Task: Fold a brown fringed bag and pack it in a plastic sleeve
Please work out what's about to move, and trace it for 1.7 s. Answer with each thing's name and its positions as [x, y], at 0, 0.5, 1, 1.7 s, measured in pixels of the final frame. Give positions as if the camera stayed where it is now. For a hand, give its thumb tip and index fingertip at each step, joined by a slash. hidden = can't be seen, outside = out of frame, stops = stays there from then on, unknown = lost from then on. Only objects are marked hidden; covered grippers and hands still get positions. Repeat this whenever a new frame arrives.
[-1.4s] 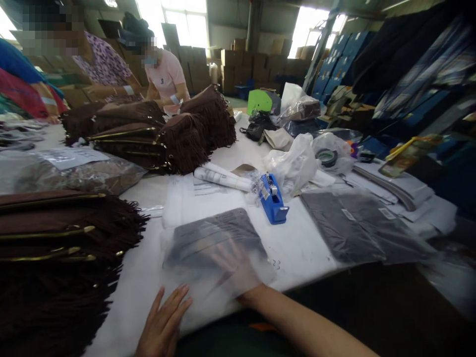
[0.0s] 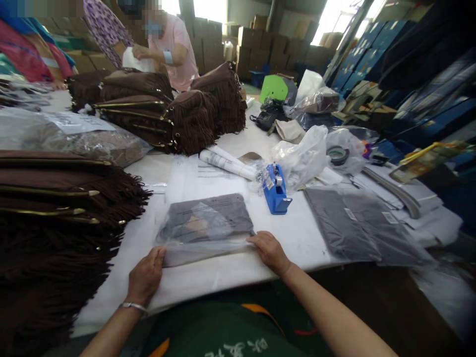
plastic sleeve with brown bag inside: [206, 229] [208, 245] stops
left hand: [163, 253]/[164, 252] [203, 258]/[198, 251] [213, 257]/[208, 252] [214, 257]/[208, 252]
right hand: [256, 247]/[249, 244] [249, 246]/[252, 255] [298, 196]/[292, 199] [295, 193]/[295, 187]

